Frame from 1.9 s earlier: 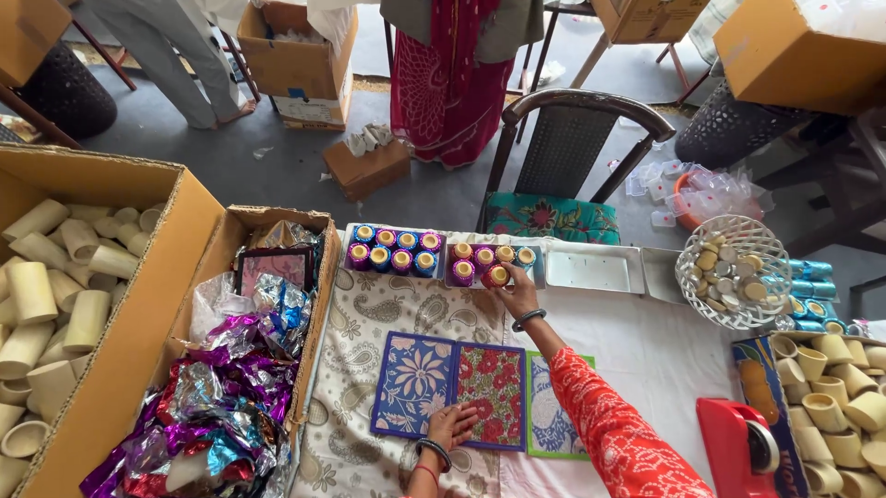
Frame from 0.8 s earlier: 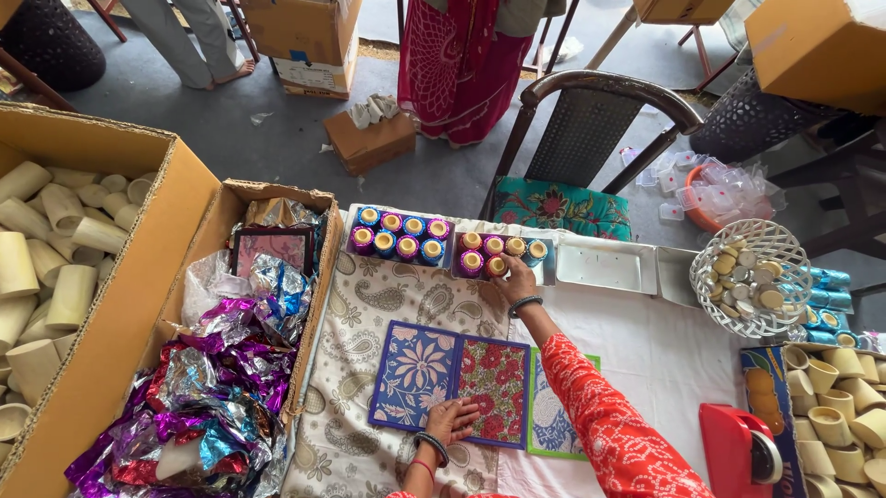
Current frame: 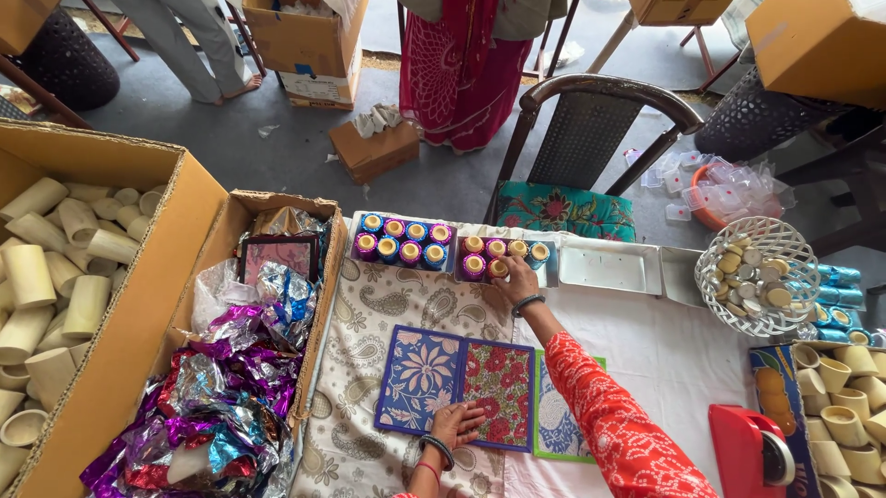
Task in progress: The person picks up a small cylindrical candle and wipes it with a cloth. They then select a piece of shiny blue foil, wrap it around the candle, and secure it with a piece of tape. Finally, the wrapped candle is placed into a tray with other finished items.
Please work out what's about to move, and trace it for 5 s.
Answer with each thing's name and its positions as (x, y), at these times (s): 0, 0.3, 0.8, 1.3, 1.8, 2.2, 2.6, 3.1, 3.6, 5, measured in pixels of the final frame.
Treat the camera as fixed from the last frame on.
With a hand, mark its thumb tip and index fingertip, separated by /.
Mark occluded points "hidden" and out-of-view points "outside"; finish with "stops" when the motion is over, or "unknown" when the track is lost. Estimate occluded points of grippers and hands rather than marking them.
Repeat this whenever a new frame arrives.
pale pink cloth: hidden hidden hidden hidden (614, 421) (608, 431) (632, 446) (713, 472) outside (492, 417)
left hand: (465, 401)/(476, 401) (463, 400)/(474, 401) (463, 401)/(474, 402) (463, 401)/(475, 402) (463, 403)/(474, 403) (462, 402)/(472, 401) (466, 407)/(474, 407) (458, 410)/(465, 411) (453, 403)/(459, 402) (455, 371)/(473, 378)
right hand: (494, 280)/(499, 256) (489, 278)/(495, 256) (492, 280)/(502, 254) (494, 279)/(504, 262) (518, 318)/(524, 315) (618, 437)/(620, 432) (605, 451)/(639, 429) (707, 483)/(703, 468) (869, 473)/outside (494, 421)/(502, 405)

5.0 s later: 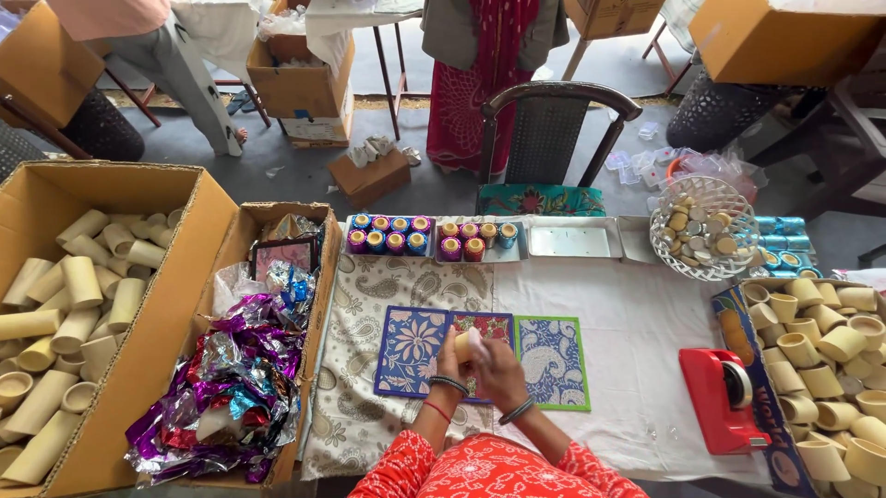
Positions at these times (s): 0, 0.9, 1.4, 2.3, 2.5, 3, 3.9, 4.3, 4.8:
pale pink cloth: (475, 342) (493, 332) (484, 338) (488, 328) (492, 316) (490, 319) (497, 358) (502, 349) (492, 323)
cream cylindrical candle: (462, 347) (473, 334) (467, 332) (472, 337) (465, 334) (474, 317) (481, 333) (483, 339) (479, 325)
left hand: (449, 327)/(465, 332) (469, 327)/(469, 323) (452, 314)/(469, 334) (460, 319)/(476, 334) (449, 314)/(469, 335) (463, 308)/(470, 308) (472, 318)/(475, 317) (467, 324)/(474, 324) (474, 318)/(489, 310)
right hand: (479, 350)/(487, 340) (481, 332)/(479, 330) (477, 349)/(486, 336) (488, 335)/(489, 328) (500, 328)/(500, 314) (476, 332)/(482, 313) (485, 335)/(485, 327) (487, 346)/(491, 337) (487, 337)/(490, 315)

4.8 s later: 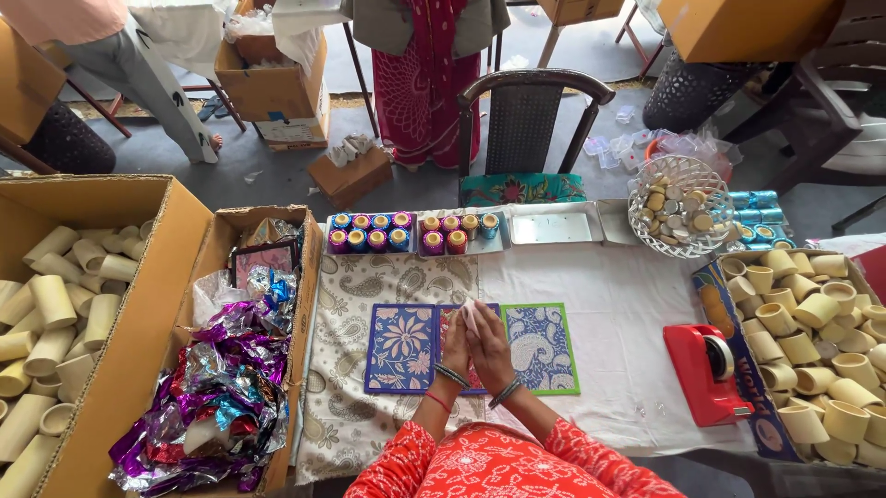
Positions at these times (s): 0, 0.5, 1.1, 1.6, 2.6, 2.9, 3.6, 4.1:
pale pink cloth: (472, 317) (489, 311) (483, 330) (480, 313) (486, 314) (494, 306) (479, 324) (475, 339)
cream cylindrical candle: (462, 320) (470, 322) (471, 330) (462, 313) (458, 321) (457, 323) (462, 338) (461, 340)
left hand: (456, 314)/(472, 304) (472, 318)/(475, 313) (457, 316)/(481, 328) (457, 315)/(471, 309) (463, 314)/(475, 309) (437, 306)/(464, 317) (451, 315)/(464, 331) (448, 317)/(467, 333)
right hand: (469, 331)/(470, 309) (484, 296)/(489, 313) (472, 327)/(487, 325) (485, 302)/(489, 300) (475, 309)/(485, 303) (494, 298)/(496, 296) (477, 331)/(479, 325) (469, 361)/(468, 336)

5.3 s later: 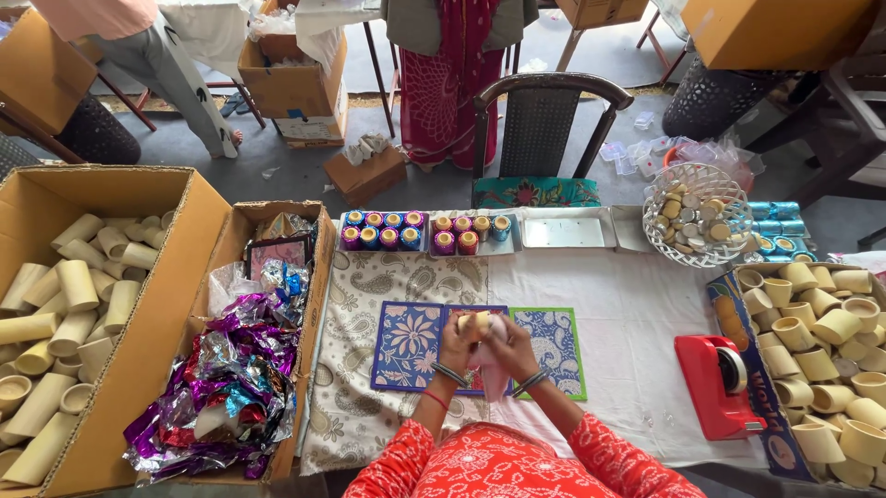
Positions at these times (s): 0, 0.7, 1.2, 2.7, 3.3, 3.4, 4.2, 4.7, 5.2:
pale pink cloth: (493, 353) (476, 319) (499, 325) (492, 335) (496, 364) (487, 339) (496, 354) (490, 359) (504, 350)
cream cylindrical candle: (476, 325) (469, 302) (478, 320) (475, 343) (474, 341) (472, 344) (468, 326) (481, 333) (489, 329)
left hand: (468, 314)/(475, 317) (463, 311)/(475, 305) (483, 318)/(479, 307) (466, 323)/(475, 336) (462, 323)/(477, 326) (464, 325)/(478, 337) (453, 319)/(464, 317) (468, 323)/(489, 320) (471, 320)/(500, 319)
right hand: (484, 329)/(486, 328) (472, 331)/(479, 305) (491, 308)/(498, 313) (489, 338)/(491, 330) (489, 336)/(492, 335) (487, 339)/(489, 327) (501, 324)/(499, 320) (487, 325)/(488, 312) (512, 303)/(498, 315)

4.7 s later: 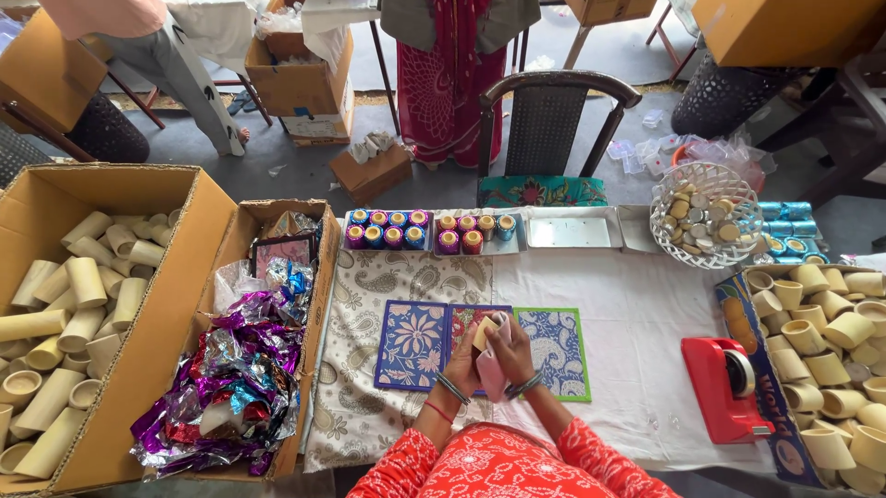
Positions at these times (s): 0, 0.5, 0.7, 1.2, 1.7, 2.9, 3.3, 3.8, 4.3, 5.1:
pale pink cloth: (494, 360) (508, 351) (498, 350) (502, 326) (471, 334) (525, 303) (472, 305) (487, 299) (481, 302) (477, 310)
cream cylindrical candle: (485, 333) (493, 330) (486, 334) (471, 338) hidden (464, 336) (484, 344) (476, 325) (470, 324) (495, 338)
left hand: (472, 323)/(493, 320) (475, 320)/(504, 319) (471, 322)/(494, 323) (457, 317)/(473, 320) (451, 324)/(463, 320) (449, 314)/(475, 331) (469, 323)/(490, 337) (463, 321)/(467, 317) (460, 319)/(476, 314) (513, 348)/(490, 318)
right hand: (491, 325)/(492, 312) (516, 303)/(502, 315) (501, 313)/(496, 320) (517, 291)/(527, 276) (479, 365)/(480, 344) (511, 323)/(514, 313) (487, 311)/(478, 309) (486, 326)/(485, 315) (484, 330)/(479, 325) (500, 318)/(480, 323)

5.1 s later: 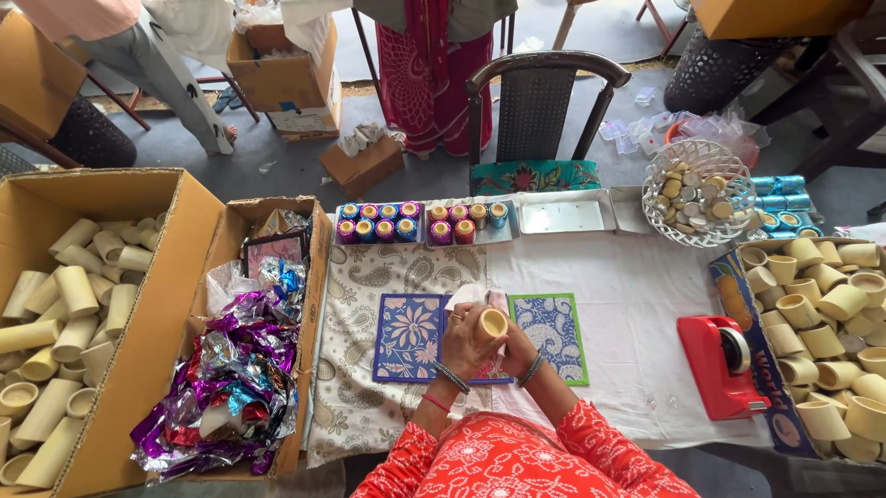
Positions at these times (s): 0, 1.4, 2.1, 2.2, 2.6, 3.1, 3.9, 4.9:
pale pink cloth: (472, 299) (487, 309) (506, 304) (489, 314) (499, 303) (495, 316) (586, 316) (596, 326)
cream cylindrical candle: (490, 326) (467, 311) (477, 322) (477, 326) (475, 327) (469, 336) (455, 350) (469, 322)
left hand: (508, 336)/(485, 307) (466, 319)/(465, 306) (483, 335)/(471, 302) (493, 338)/(480, 303) (468, 325)/(477, 314) (477, 328)/(472, 324) (431, 330)/(457, 340) (388, 380)/(399, 380)
right hand: (495, 306)/(475, 312) (491, 341)/(491, 309) (502, 329)/(499, 316) (489, 332)/(487, 313) (491, 323)/(487, 319) (484, 335)/(483, 329) (578, 339)/(597, 308) (467, 332)/(468, 305)

